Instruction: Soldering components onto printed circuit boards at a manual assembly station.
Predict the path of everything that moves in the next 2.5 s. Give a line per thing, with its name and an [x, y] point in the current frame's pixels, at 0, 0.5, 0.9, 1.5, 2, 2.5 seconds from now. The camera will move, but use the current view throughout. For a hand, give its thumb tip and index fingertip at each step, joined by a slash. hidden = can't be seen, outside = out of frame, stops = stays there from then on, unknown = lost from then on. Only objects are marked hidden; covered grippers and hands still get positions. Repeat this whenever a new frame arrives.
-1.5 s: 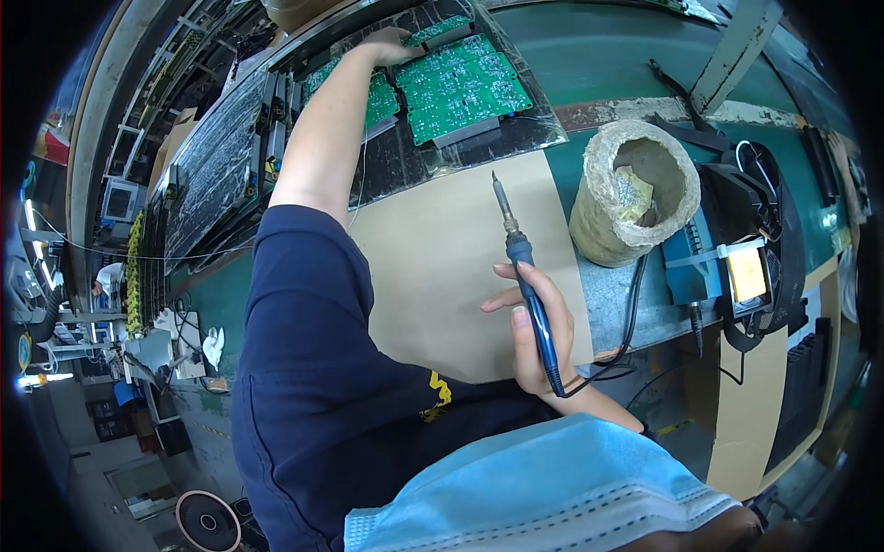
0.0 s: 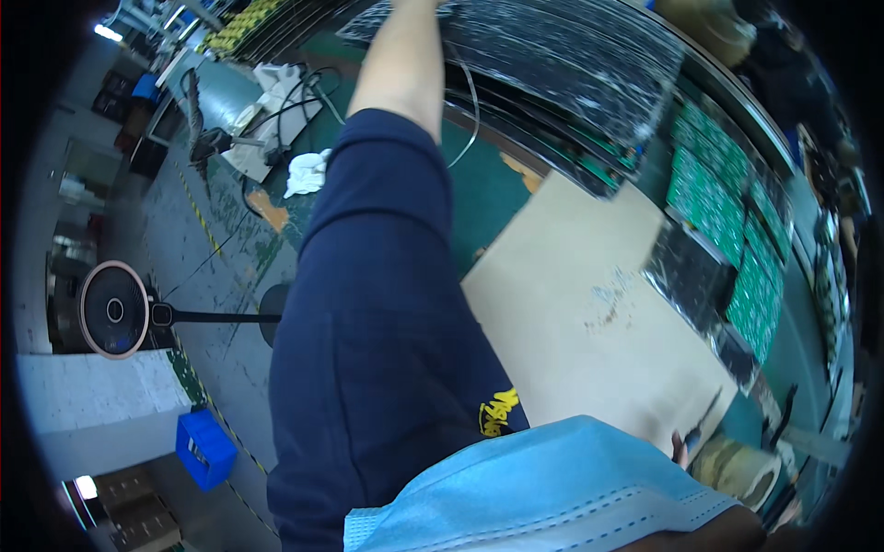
blue soldering iron: [695, 435] [692, 437] [686, 441] [684, 448] [689, 446] [674, 458]
green printed circuit board: hidden hidden hidden [476, 21] [641, 395] [642, 436]
left hand: outside outside outside outside/[460, 9] [604, 383]/[613, 398] [592, 460]/[585, 454]
right hand: [662, 459]/[682, 439] [663, 473]/[687, 453] [660, 471]/[682, 448] [660, 476]/[682, 446] [638, 462]/[687, 451] [630, 475]/[673, 460]

